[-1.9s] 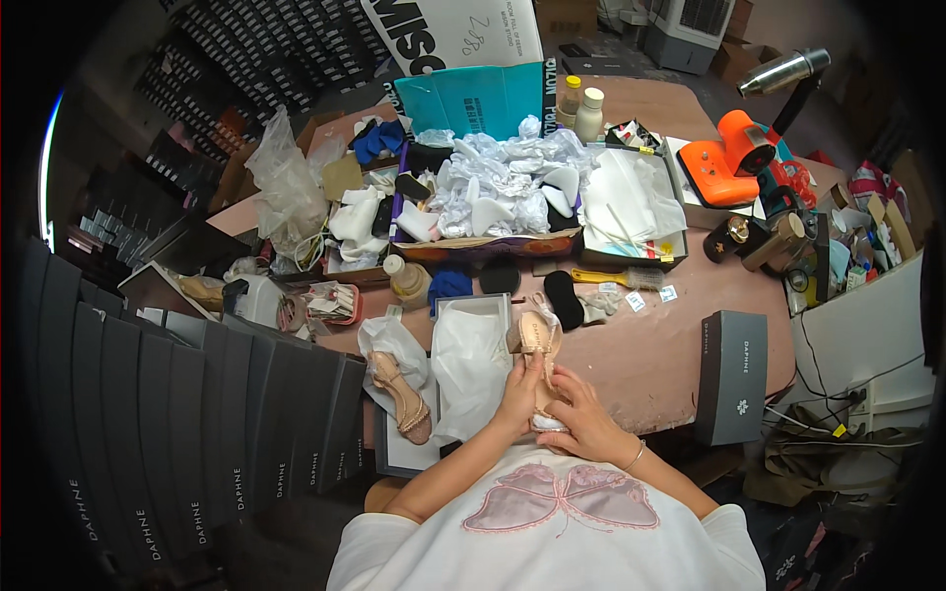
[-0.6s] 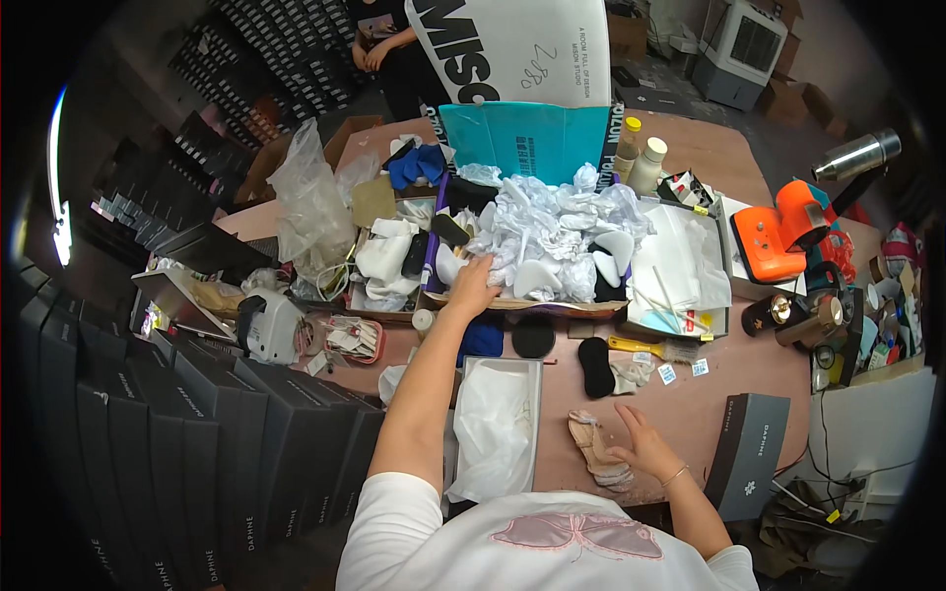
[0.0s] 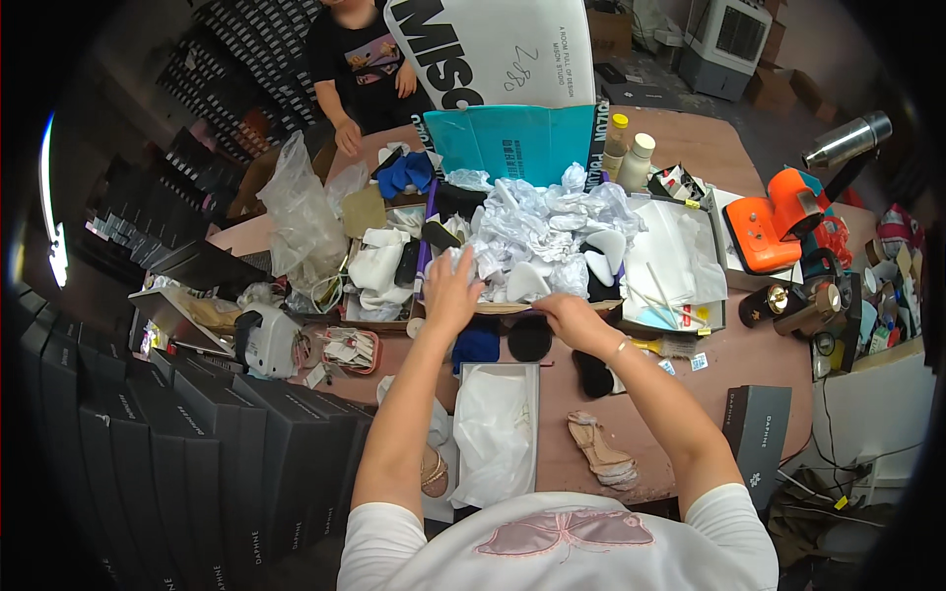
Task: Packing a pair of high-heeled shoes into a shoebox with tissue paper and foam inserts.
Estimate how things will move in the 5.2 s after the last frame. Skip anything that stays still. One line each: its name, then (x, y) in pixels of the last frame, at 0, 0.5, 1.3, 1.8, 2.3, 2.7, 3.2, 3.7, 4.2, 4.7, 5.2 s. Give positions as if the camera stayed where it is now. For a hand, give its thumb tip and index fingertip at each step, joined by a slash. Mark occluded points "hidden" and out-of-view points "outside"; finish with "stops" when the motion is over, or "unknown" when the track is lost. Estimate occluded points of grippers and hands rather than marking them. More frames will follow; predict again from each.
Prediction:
rose-gold high-heeled sandal: (433, 467) (433, 467) (433, 467) (433, 467) (433, 467) (433, 467) (433, 467) (433, 467) (433, 467) (433, 467) (419, 452)
crumpled white tissue wad: hidden (543, 276) (559, 444) (542, 477) (562, 466) (560, 440) (575, 428) (579, 431) (555, 431) (555, 433) (559, 540)
left hand: (476, 285)/(468, 252) (499, 294)/(498, 267) (549, 437)/(543, 422) (530, 479)/(525, 451) (449, 394)/(443, 386) (516, 295)/(519, 291) (539, 291)/(532, 288) (530, 293)/(532, 286) (549, 284)/(545, 279) (551, 436)/(551, 415) (414, 468)/(404, 452)
right hand: (542, 315)/(538, 306) (533, 287)/(535, 270) (561, 440)/(566, 423) (547, 468)/(541, 462) (565, 460)/(562, 452) (565, 434)/(561, 427) (578, 423)/(575, 416) (580, 425)/(578, 419) (558, 427)/(556, 422) (568, 426)/(558, 418) (564, 540)/(561, 527)

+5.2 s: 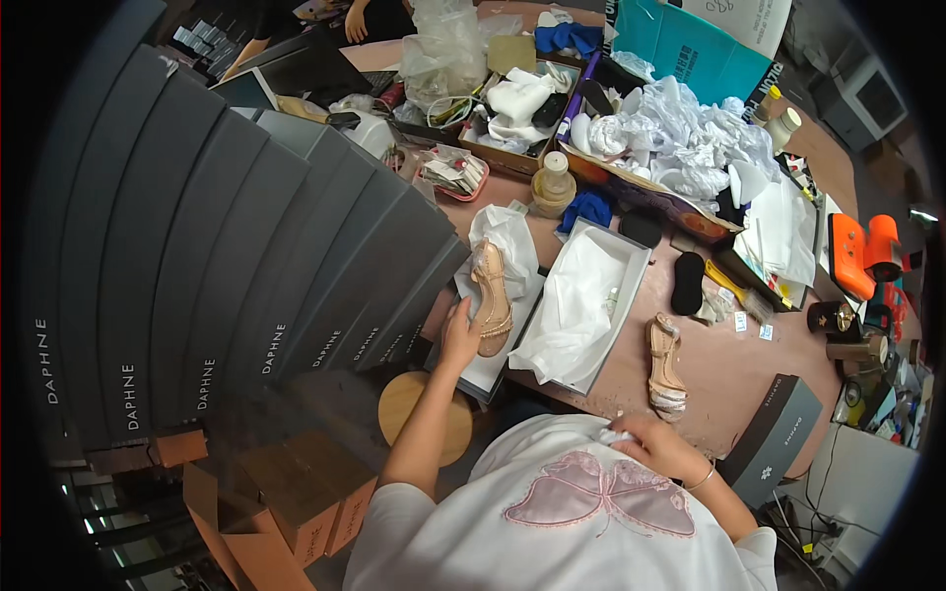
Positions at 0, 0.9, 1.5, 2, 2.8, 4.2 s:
rose-gold high-heeled sandal: (491, 298) (589, 359) (589, 370) (609, 378) (586, 410) (682, 424)
crumpled white tissue wad: (616, 437) (587, 383) (581, 393) (574, 423) (566, 405) hidden
white translucent shoe bag: (503, 248) (503, 248) (503, 248) (503, 248) (503, 248) (614, 321)
left hand: (474, 317)/(469, 297) (574, 353)/(608, 331) (573, 338)/(610, 344) (596, 350)/(625, 354) (602, 354)/(607, 361) (533, 328)/(528, 294)
right hand: (622, 439)/(622, 424) (600, 402)/(596, 382) (584, 422)/(596, 371) (565, 450)/(585, 412) (635, 432)/(622, 380) (677, 438)/(657, 418)

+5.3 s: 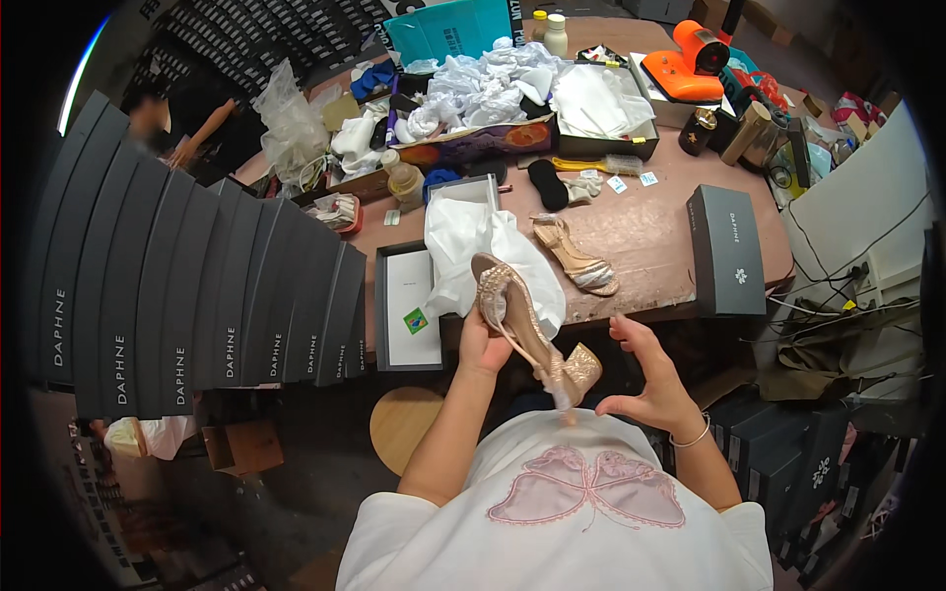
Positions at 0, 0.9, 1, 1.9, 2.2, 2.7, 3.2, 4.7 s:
rose-gold high-heeled sandal: (529, 334) (573, 281) (628, 295) (569, 287) (553, 311) (578, 270) (585, 221) (614, 246)
white translucent shoe bag: (517, 273) (509, 247) (529, 239) (539, 261) (536, 238) (536, 198) (568, 193) (613, 223)
white translucent shoe bag: (455, 251) (455, 251) (455, 251) (455, 251) (455, 251) (455, 251) (455, 251) (480, 237)
gray shoebox base: (467, 244) (467, 244) (467, 244) (467, 244) (467, 244) (467, 244) (467, 244) (495, 241)
left hand: (479, 289)/(497, 279) (522, 266)/(544, 261) (506, 225)/(515, 216) (595, 342)/(624, 330) (505, 274)/(511, 252) (555, 232)/(564, 217) (611, 289)/(632, 270) (468, 240)/(470, 242)
right hand: (597, 415)/(617, 319) (594, 349)/(596, 297) (632, 343)/(632, 296) (607, 291)/(576, 293) (566, 298)/(551, 296) (596, 261)/(566, 256) (590, 192)/(567, 185) (632, 254)/(627, 241)

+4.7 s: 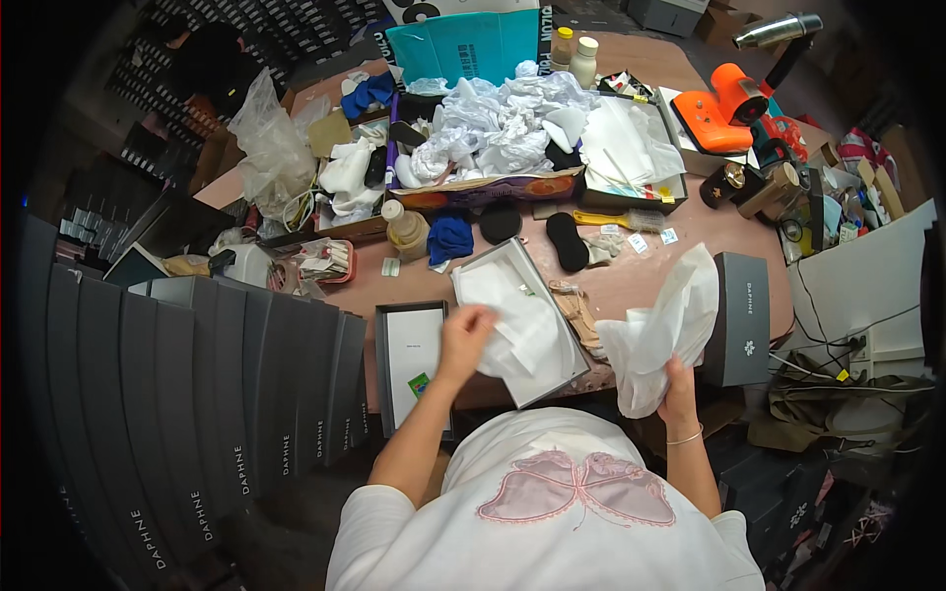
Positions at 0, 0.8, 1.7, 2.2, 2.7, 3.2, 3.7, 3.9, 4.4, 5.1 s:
rose-gold high-heeled sandal: (579, 319) (578, 312) (632, 300) (593, 320) (518, 382) (535, 357) (560, 326) (570, 329) (502, 339) (592, 324)
rose-gold high-heeled sandal: (650, 347) (536, 343) (536, 343) (536, 343) hidden hidden hidden hidden hidden hidden
white translucent shoe bag: (658, 332) (534, 343) stops
white translucent shoe bag: (510, 328) (430, 303) (446, 315) (423, 316) (436, 336) (475, 303) (547, 309) (555, 313) (496, 330) (592, 324)
left hand: (489, 315)/(491, 316) (451, 315)/(449, 308) (464, 330)/(463, 324) (408, 323)/(408, 313) (464, 365)/(473, 348) (461, 335)/(463, 314) (574, 411)/(595, 387) (559, 410)/(544, 356) (432, 361)/(414, 280) (521, 337)/(526, 330)
right hand: (667, 356)/(659, 331) (586, 324)/(603, 284) (602, 337)/(634, 307) (642, 339)/(604, 316) (519, 371)/(499, 358) (572, 339)/(538, 344) (555, 286)/(525, 274) (553, 298)/(522, 284) (597, 330)/(543, 311) (613, 358)/(599, 325)

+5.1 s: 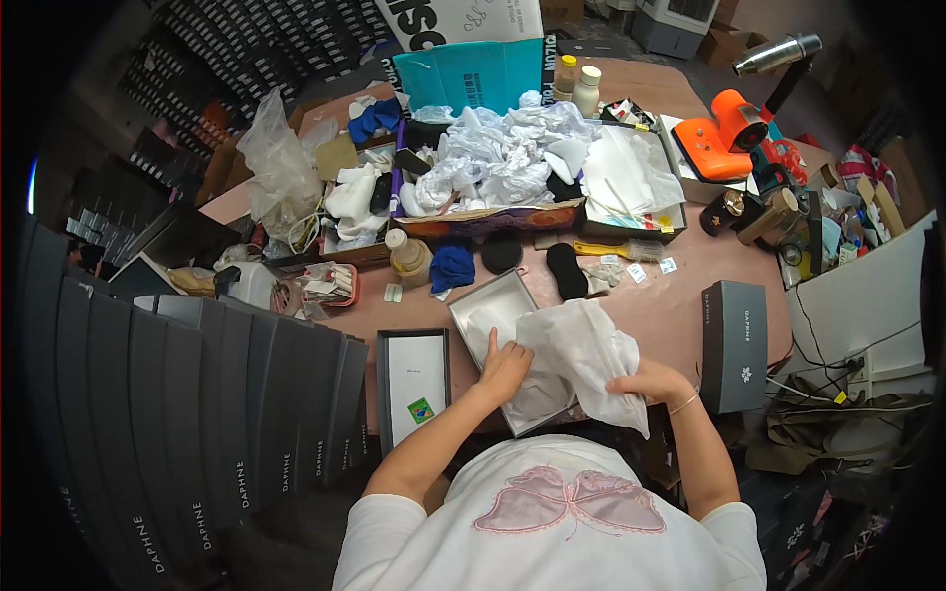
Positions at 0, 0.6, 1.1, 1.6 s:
rose-gold high-heeled sandal: (588, 355) (525, 347) hidden hidden
white translucent shoe bag: (588, 355) (525, 347) hidden hidden
gray shoebox base: (513, 349) (513, 349) (525, 368) (508, 368)
gray DAPHNE shoebox lid: (414, 392) (414, 392) (529, 359) (509, 362)
left hand: (519, 366)/(524, 359) (470, 379)/(459, 367) (500, 407)/(500, 388) (490, 395)/(491, 388)
right hand: (608, 387)/(595, 354) (569, 344)/(569, 310) (567, 356)/(564, 327) (534, 369)/(544, 345)

